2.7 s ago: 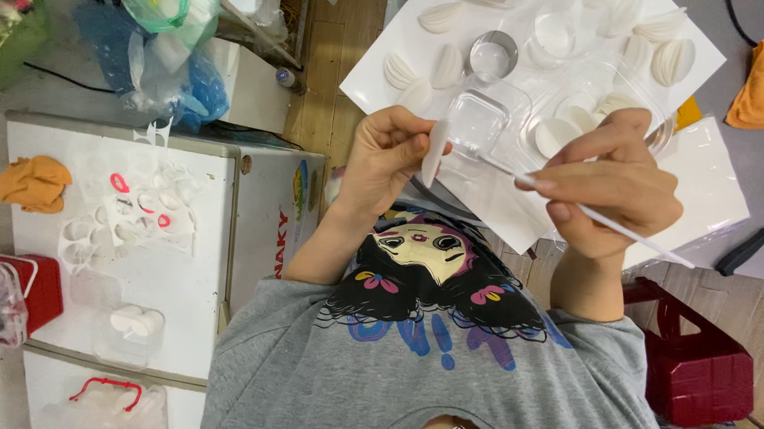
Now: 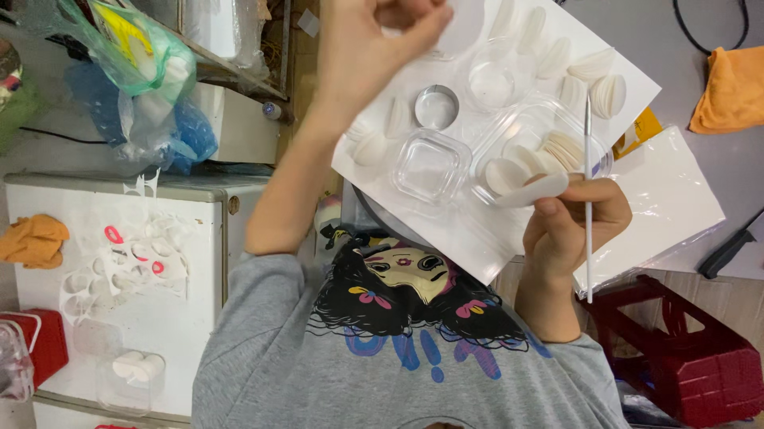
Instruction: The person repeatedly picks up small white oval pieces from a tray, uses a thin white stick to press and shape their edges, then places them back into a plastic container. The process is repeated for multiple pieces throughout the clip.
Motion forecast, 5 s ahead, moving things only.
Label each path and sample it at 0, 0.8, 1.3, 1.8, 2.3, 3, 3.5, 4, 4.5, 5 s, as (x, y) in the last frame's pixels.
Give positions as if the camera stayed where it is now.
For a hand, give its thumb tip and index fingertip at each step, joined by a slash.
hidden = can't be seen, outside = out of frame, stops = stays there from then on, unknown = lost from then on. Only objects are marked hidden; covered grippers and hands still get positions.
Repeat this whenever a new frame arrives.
thin white paintbrush: (589, 198) (556, 163) (555, 163) (556, 162) (544, 168) (517, 168) (508, 188) (512, 191) (549, 188) (517, 197)
layered white paper petal stack: (532, 191) (491, 151) (490, 151) (490, 151) (481, 164) (470, 185) (464, 221) (462, 222) (480, 184) (467, 211)
white paper disc: hidden (482, 148) (480, 149) (483, 153) (476, 166) hidden hidden hidden hidden hidden
right hand: (547, 196)/(563, 192) (497, 157)/(519, 155) (495, 160)/(518, 155) (500, 158)/(520, 158) (486, 164)/(504, 165) (481, 178)/(494, 163) (477, 213)/(485, 195) (477, 218)/(482, 201) (483, 191)/(510, 179) (478, 240)/(505, 213)

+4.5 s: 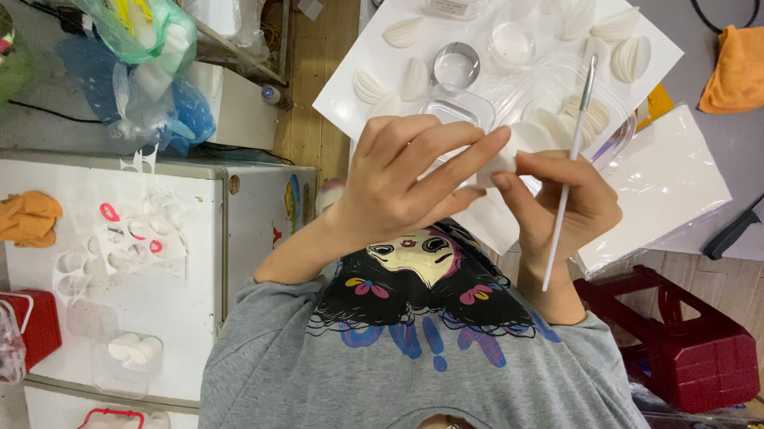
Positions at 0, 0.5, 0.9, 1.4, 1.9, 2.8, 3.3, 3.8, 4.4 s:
thin white paintbrush: (568, 173) (536, 181) (514, 182) (493, 188) (558, 187) (597, 130) (596, 132) (589, 141) (634, 150)
layered white paper petal stack: (497, 167) (481, 198) (472, 209) (432, 199) (367, 54) (417, 71) stops
left hand: (480, 196)/(504, 136) (469, 244)/(484, 161) (455, 258)/(477, 169) (439, 235)/(433, 179) (377, 81)/(351, 25) (391, 152)/(380, 134) (396, 154)/(388, 138) (399, 154)/(392, 140) (519, 155)/(518, 128)
right hand: (497, 174)/(526, 162) (494, 226)/(520, 199) (506, 224)/(510, 199) (463, 216)/(482, 199) (521, 193)/(529, 194) (544, 146)/(556, 131) (544, 146)/(557, 126) (543, 146)/(552, 132) (545, 155)/(575, 127)

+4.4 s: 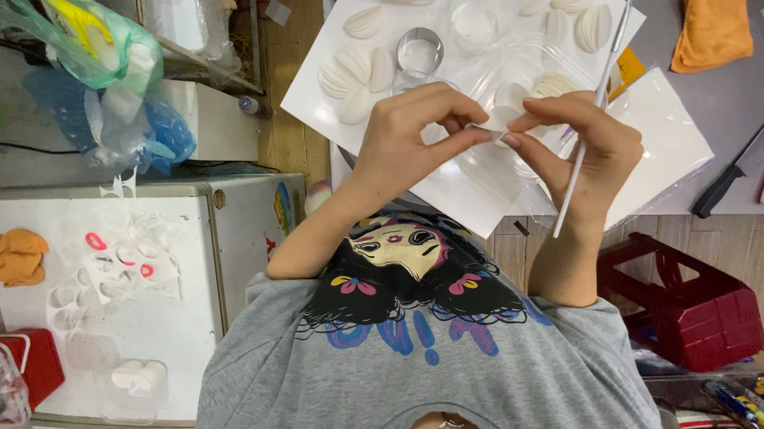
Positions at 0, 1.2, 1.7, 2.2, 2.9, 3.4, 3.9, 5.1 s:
thin white paintbrush: (592, 119) (580, 149) (577, 151) (579, 142) (570, 138) (527, 122) (524, 126) (540, 148)
folded white paper petal: (489, 132) (516, 130) (513, 132) (514, 116) (514, 111) (475, 125) (466, 120) (466, 172)
white paper disc: hidden hidden hidden hidden (427, 90) (456, 131) (459, 122) hidden
right hand: (508, 134)/(532, 103) (526, 138)/(538, 129) (520, 142)/(532, 131) (524, 123)/(529, 118) (510, 119)/(511, 108) (479, 135)/(493, 131) (488, 134)/(485, 120) (483, 165)/(496, 152)

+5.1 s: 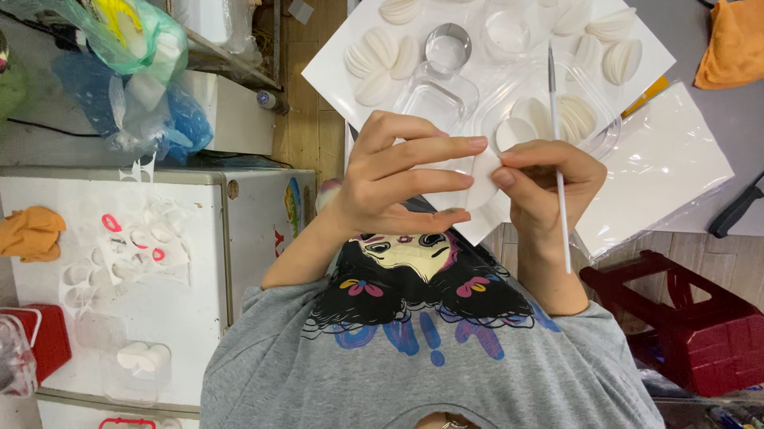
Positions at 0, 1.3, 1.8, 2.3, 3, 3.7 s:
thin white paintbrush: (559, 158) (518, 95) (549, 202) (570, 180) (541, 168) (541, 176)
folded white paper petal: (483, 179) (361, 157) (434, 193) (408, 159) (403, 175) (457, 204)
left hand: (471, 207)/(467, 180) (323, 166)/(364, 146) (391, 192)/(433, 185) (378, 162)/(409, 139) (406, 183)/(425, 126) (440, 223)/(454, 179)
right hand: (500, 172)/(514, 160) (453, 110)/(479, 103) (546, 232)/(488, 195) (469, 186)/(484, 154) (491, 174)/(470, 151) (539, 196)/(495, 167)

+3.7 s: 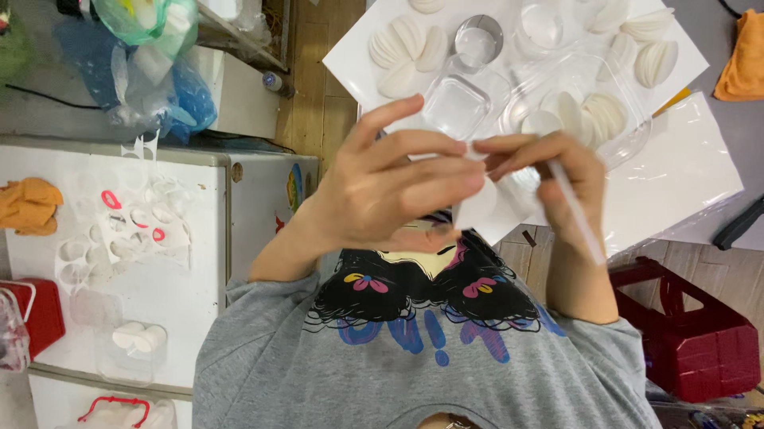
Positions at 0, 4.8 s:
thin white paintbrush: (561, 179) (624, 197)
folded white paper petal: (474, 203) (574, 192)
right hand: (560, 198)/(513, 167) (594, 200)/(595, 193)

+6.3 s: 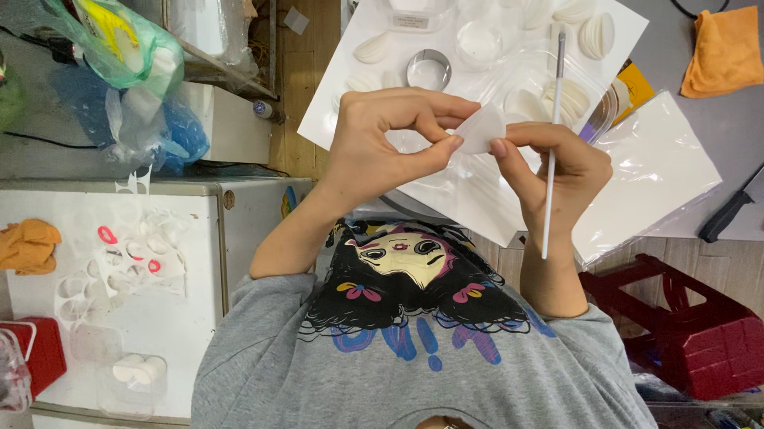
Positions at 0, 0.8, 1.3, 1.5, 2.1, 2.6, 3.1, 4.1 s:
thin white paintbrush: (553, 145) (558, 153) (547, 160) (548, 160) (567, 151) (553, 220) (550, 217) (600, 162)
folded white paper petal: (485, 130) (487, 142) (476, 155) (473, 157) (473, 161) (489, 231) (501, 204) (525, 155)
white paper disc: (476, 130) (482, 143) (471, 158) (468, 159) hidden hidden hidden hidden
left hand: (451, 142)/(442, 145) (472, 158)/(462, 138) (468, 149)/(461, 99) (466, 151)/(459, 103) (467, 163)/(450, 132) (464, 240)/(472, 219) (456, 224)/(455, 193) (505, 178)/(511, 141)
right hand: (495, 139)/(505, 136) (495, 147)/(509, 146) (485, 158)/(500, 158) (485, 160)/(500, 160) (477, 177)/(505, 155) (495, 217)/(513, 212) (512, 179)/(534, 171) (538, 157)/(555, 161)

